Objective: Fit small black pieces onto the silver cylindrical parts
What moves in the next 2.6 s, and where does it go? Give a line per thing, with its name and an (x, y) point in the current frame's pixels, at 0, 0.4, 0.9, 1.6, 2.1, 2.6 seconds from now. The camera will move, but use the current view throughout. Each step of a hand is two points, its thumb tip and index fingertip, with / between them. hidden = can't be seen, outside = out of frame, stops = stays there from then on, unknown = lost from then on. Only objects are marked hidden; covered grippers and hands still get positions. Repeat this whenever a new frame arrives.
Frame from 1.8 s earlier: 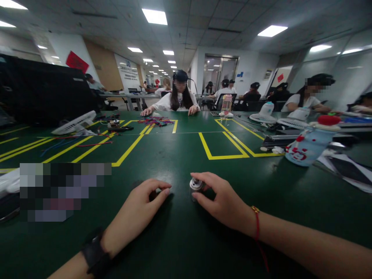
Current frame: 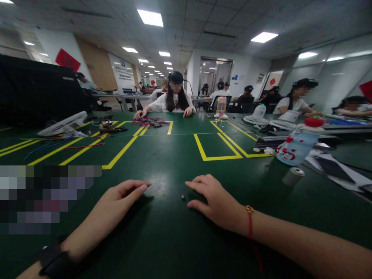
silver cylindrical motor: (294, 177) (294, 177) (294, 177) (225, 178) (187, 187) (191, 186)
small black ring piece: (183, 198) hidden hidden hidden (187, 183) (174, 187)
left hand: (148, 185)/(150, 185) (148, 186)/(150, 187) (149, 187)/(152, 188) (152, 188)/(154, 191) (181, 184)/(185, 180) (173, 186)/(176, 187)
right hand: (190, 205)/(186, 187) (250, 159)/(249, 158) (296, 166)/(301, 169) (230, 178)/(224, 160) (187, 201)/(189, 177) (193, 200)/(188, 180)

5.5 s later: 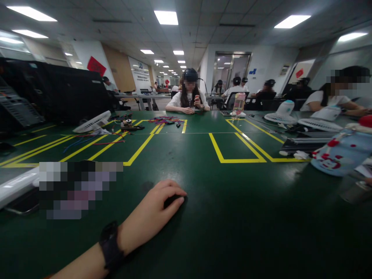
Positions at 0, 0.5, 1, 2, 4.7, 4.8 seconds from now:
silver cylindrical motor: (355, 191) (355, 191) (274, 181) (221, 191) (316, 167) (268, 179)
left hand: (183, 199)/(189, 198) (183, 206)/(193, 202) (183, 204)/(192, 200) (200, 203)/(205, 202) (168, 182)/(172, 180) (168, 182)/(172, 180)

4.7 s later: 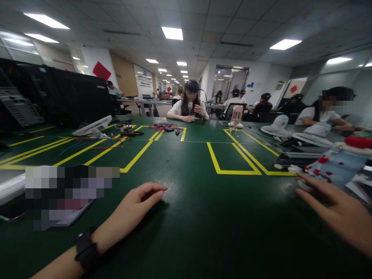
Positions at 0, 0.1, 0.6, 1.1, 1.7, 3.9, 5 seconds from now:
silver cylindrical motor: (306, 184) (260, 194) (204, 204) (205, 203) (306, 188) (326, 196) (209, 208)
small black ring piece: hidden hidden (201, 198) (193, 204) (193, 211) hidden (195, 187)
left hand: (164, 192)/(168, 190) (164, 192)/(168, 190) (190, 197)/(195, 189) (191, 204)/(195, 202) (158, 176)/(161, 171) (165, 183)/(167, 186) (193, 189)/(196, 193)
right hand: (290, 194)/(287, 176) (266, 200)/(260, 180) (200, 220)/(200, 187) (205, 217)/(201, 191) (294, 191)/(304, 181) (319, 193)/(321, 185) (209, 222)/(204, 201)

